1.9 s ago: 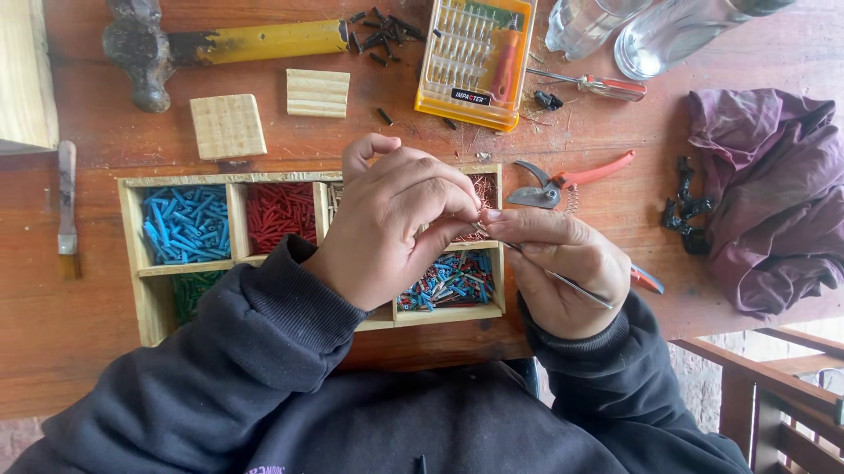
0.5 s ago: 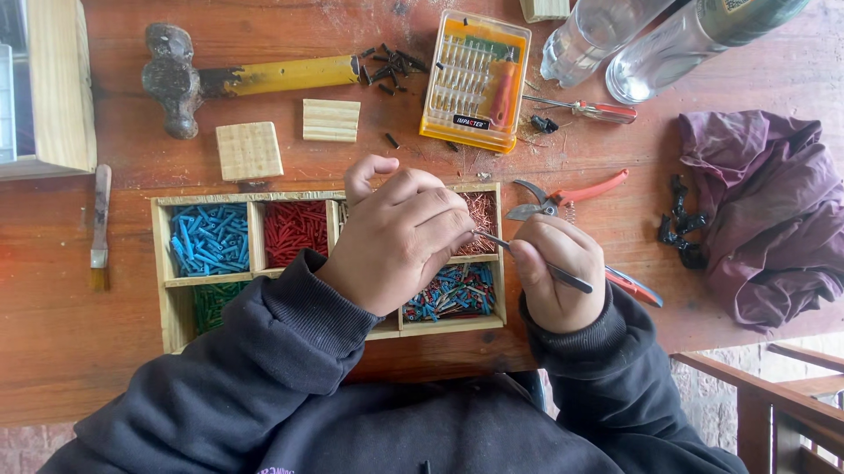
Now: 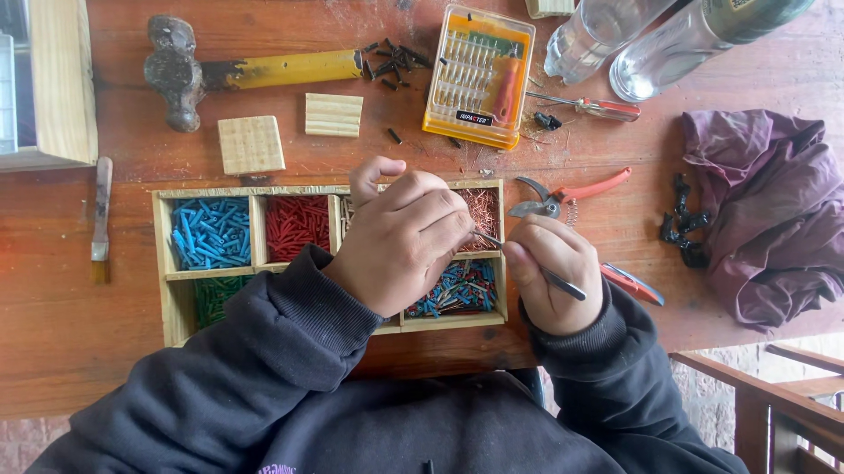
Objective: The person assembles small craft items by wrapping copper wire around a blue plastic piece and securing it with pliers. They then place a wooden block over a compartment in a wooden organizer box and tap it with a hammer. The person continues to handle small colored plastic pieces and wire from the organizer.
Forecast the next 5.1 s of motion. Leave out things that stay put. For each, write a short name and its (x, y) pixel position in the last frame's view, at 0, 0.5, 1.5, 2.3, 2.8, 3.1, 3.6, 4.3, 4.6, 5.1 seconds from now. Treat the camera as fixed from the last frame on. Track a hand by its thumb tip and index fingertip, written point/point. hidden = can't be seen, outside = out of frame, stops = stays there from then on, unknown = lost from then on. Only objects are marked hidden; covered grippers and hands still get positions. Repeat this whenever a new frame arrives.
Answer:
metal tweezers: (530, 265) (544, 277) (563, 252) (557, 252) (540, 251) (528, 239) (526, 242) (531, 244) (517, 243) (523, 245)
short white insulated wire piece: hidden hidden hidden (462, 198) (466, 203) (468, 208) stops
left hand: (466, 220)/(468, 230) (491, 242)/(491, 231) (467, 200)/(480, 200) (460, 196)/(467, 197) (461, 199)/(466, 200) (463, 211)/(469, 207) (466, 214)/(472, 210) (464, 209)/(465, 206) (469, 212)/(472, 210) (466, 209)/(459, 210)
right hand: (511, 243)/(514, 260) (490, 239)/(512, 253) (507, 225)/(515, 225) (495, 235)/(499, 226) (499, 228)/(499, 217) (494, 227)/(510, 224) (493, 227)/(508, 235) (494, 229)/(507, 234) (482, 226)/(494, 232) (491, 227)/(503, 239)

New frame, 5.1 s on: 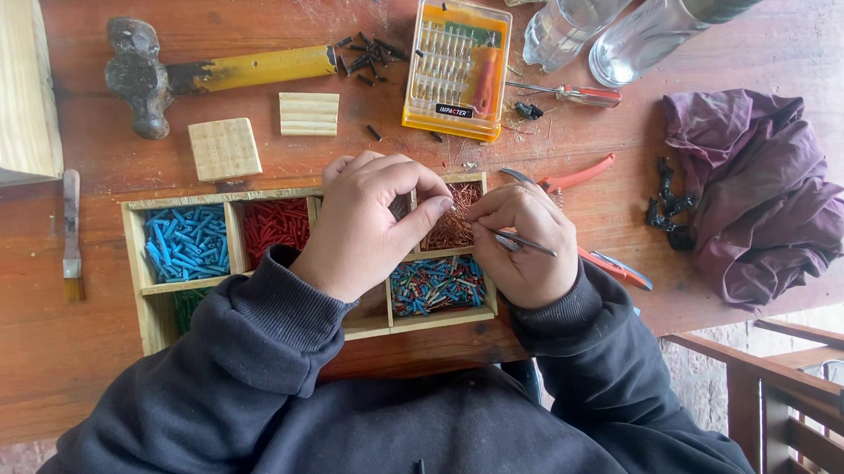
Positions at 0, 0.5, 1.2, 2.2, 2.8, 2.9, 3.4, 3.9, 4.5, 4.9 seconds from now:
metal tweezers: (509, 236) (507, 238) (502, 233) (517, 235) (523, 239) (523, 240) (517, 253) (535, 236) (489, 290) (476, 294)
short white insulated wire piece: (451, 205) (451, 207) (437, 196) (443, 201) hidden hidden hidden hidden hidden hidden
left hand: (450, 202)/(443, 204) (451, 202)/(446, 204) (428, 192)/(445, 195) (443, 205)/(442, 198) (444, 205)/(445, 210) (445, 205)/(448, 208) (390, 227)/(386, 220) (358, 262)/(361, 251) (282, 259)/(297, 265) (288, 263)/(302, 272)
right hand: (476, 220)/(489, 232) (470, 219)/(482, 223) (478, 225)/(468, 218) (574, 236)/(507, 219) (539, 231)/(535, 214) (540, 228)/(535, 213) (538, 255)/(503, 243) (513, 239)/(512, 227) (473, 278)/(472, 273) (461, 275)/(457, 273)

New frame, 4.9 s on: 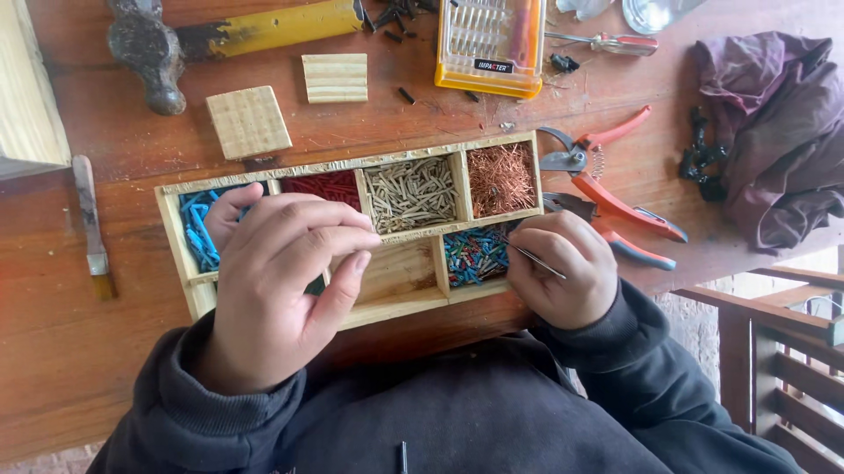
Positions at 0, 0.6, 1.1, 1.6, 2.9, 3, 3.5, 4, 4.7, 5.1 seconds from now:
metal tweezers: (534, 258) (561, 233) (554, 263) (627, 257) hidden hidden (598, 188) (613, 186) (621, 178) (625, 173)
short blue insulated wire piece: hidden hidden (504, 249) (509, 237) (548, 178) (549, 179) (553, 184) (562, 185) (567, 196) (569, 182)
left hand: (359, 241)/(374, 249) (404, 250)/(408, 247) (487, 246)/(488, 238) (481, 227)/(479, 236) (527, 177)/(536, 176) (529, 179)/(533, 178) (533, 185)/(534, 185) (548, 198)/(538, 198) (551, 214)/(554, 221) (542, 191)/(541, 196)
right hand: (515, 240)/(513, 238) (546, 232)/(546, 231) (525, 256)/(528, 255) (609, 248)/(575, 255) (531, 186)/(550, 177) (534, 184)/(544, 172) (543, 190)/(536, 186) (556, 188)/(543, 186) (570, 198)/(552, 191) (620, 184)/(575, 180)

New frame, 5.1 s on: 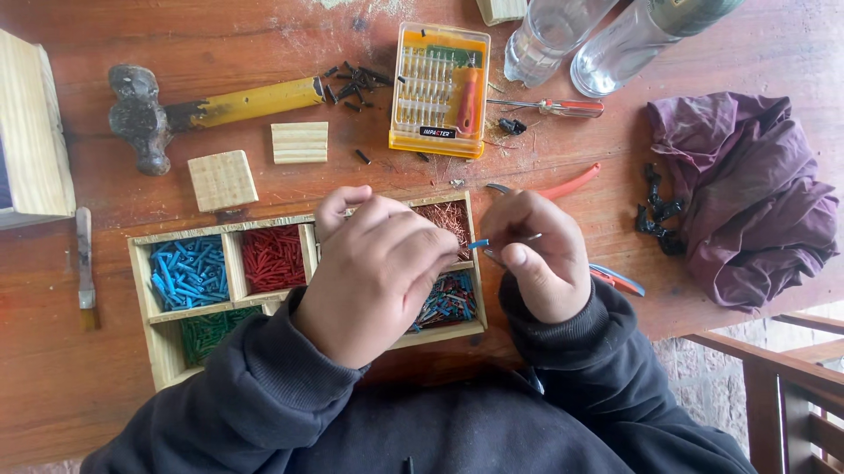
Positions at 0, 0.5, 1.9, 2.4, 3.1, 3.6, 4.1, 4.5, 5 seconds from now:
metal tweezers: (524, 238) (510, 248) (500, 264) (515, 280) (503, 257) (509, 271) (533, 307) (521, 271) (517, 283)
short blue insulated wire piece: (477, 244) (463, 254) (451, 271) (464, 275) (452, 260) (453, 269) (472, 293) (470, 268) (458, 270)
left hand: (453, 251)/(451, 256) (437, 253)/(449, 254) (441, 275)/(433, 279) (446, 284)/(442, 284) (427, 248)/(434, 255) (438, 274)/(434, 276) (452, 301)/(451, 307) (438, 280)/(434, 244) (438, 257)/(443, 260)
right hand: (507, 251)/(490, 241) (471, 243)/(482, 262) (464, 272)/(478, 279) (473, 287)/(464, 272) (461, 250)/(477, 261) (466, 265)/(466, 265) (487, 299)/(472, 284) (486, 264)/(481, 268) (476, 264)/(472, 263)

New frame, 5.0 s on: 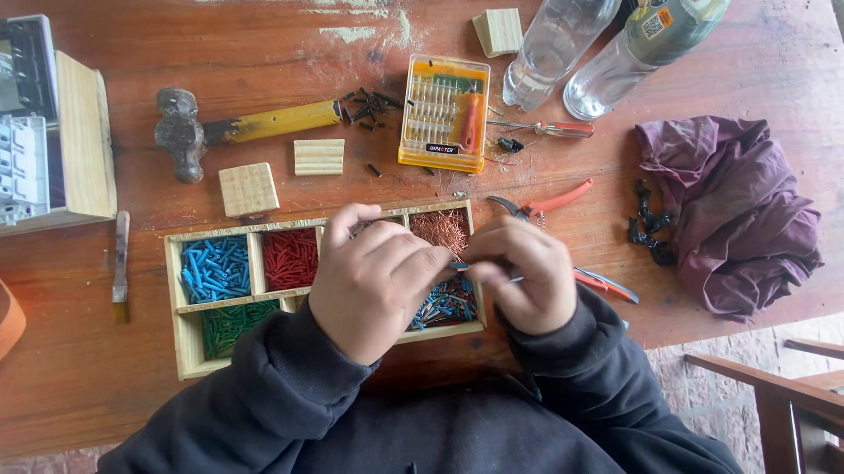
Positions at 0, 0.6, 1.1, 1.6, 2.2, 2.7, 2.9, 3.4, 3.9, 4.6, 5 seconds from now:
metal tweezers: (512, 278) (528, 254) (522, 258) (515, 263) (513, 268) (534, 254) (525, 244) (515, 244) (532, 250) (526, 273) (520, 276)
short blue insulated wire piece: (458, 266) (431, 246) (445, 262) (445, 264) (443, 266) (416, 234) (426, 227) (433, 247) (451, 264) stops
left hand: (440, 254)/(445, 256) (432, 261)/(434, 252) (434, 266)/(436, 264) (438, 264)/(438, 262) (435, 263)/(432, 269) (412, 235)/(423, 239) (414, 231)/(428, 230) (422, 246)/(433, 248) (446, 267)/(454, 260) stops
right hand: (474, 258)/(471, 261) (482, 261)/(479, 247) (493, 265)/(505, 258) (483, 271)/(490, 266) (469, 273)/(483, 273) (489, 253)/(508, 255) (479, 250)/(494, 248) (481, 251)/(489, 247) (503, 263)/(515, 254) (489, 277)/(501, 273) (485, 277)/(501, 280)

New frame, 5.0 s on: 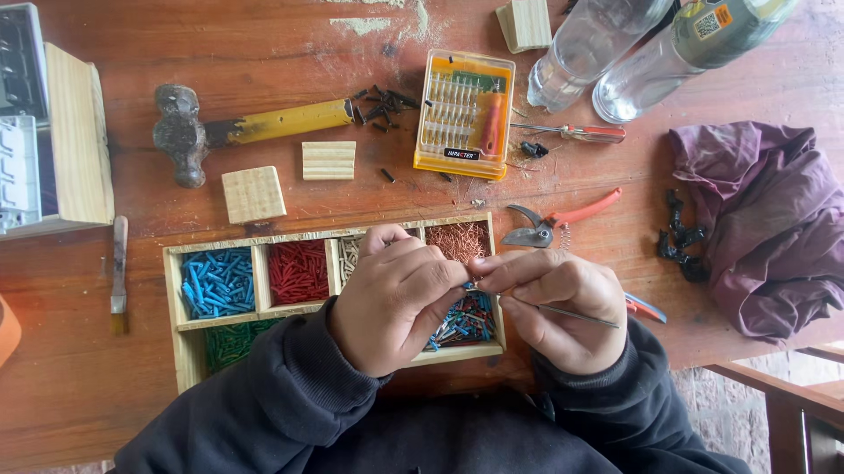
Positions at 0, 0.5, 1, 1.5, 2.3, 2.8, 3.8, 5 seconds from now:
metal tweezers: (547, 307) (551, 308) (552, 318) (553, 315) (554, 311) (555, 308) (553, 319) (541, 330)
right hand: (508, 305)/(526, 310) (520, 310)/(533, 309) (517, 318)/(525, 316) (514, 316)/(528, 318) (505, 313)/(512, 320) (517, 308)/(530, 314) (512, 315)/(524, 322) (496, 301)/(509, 314)

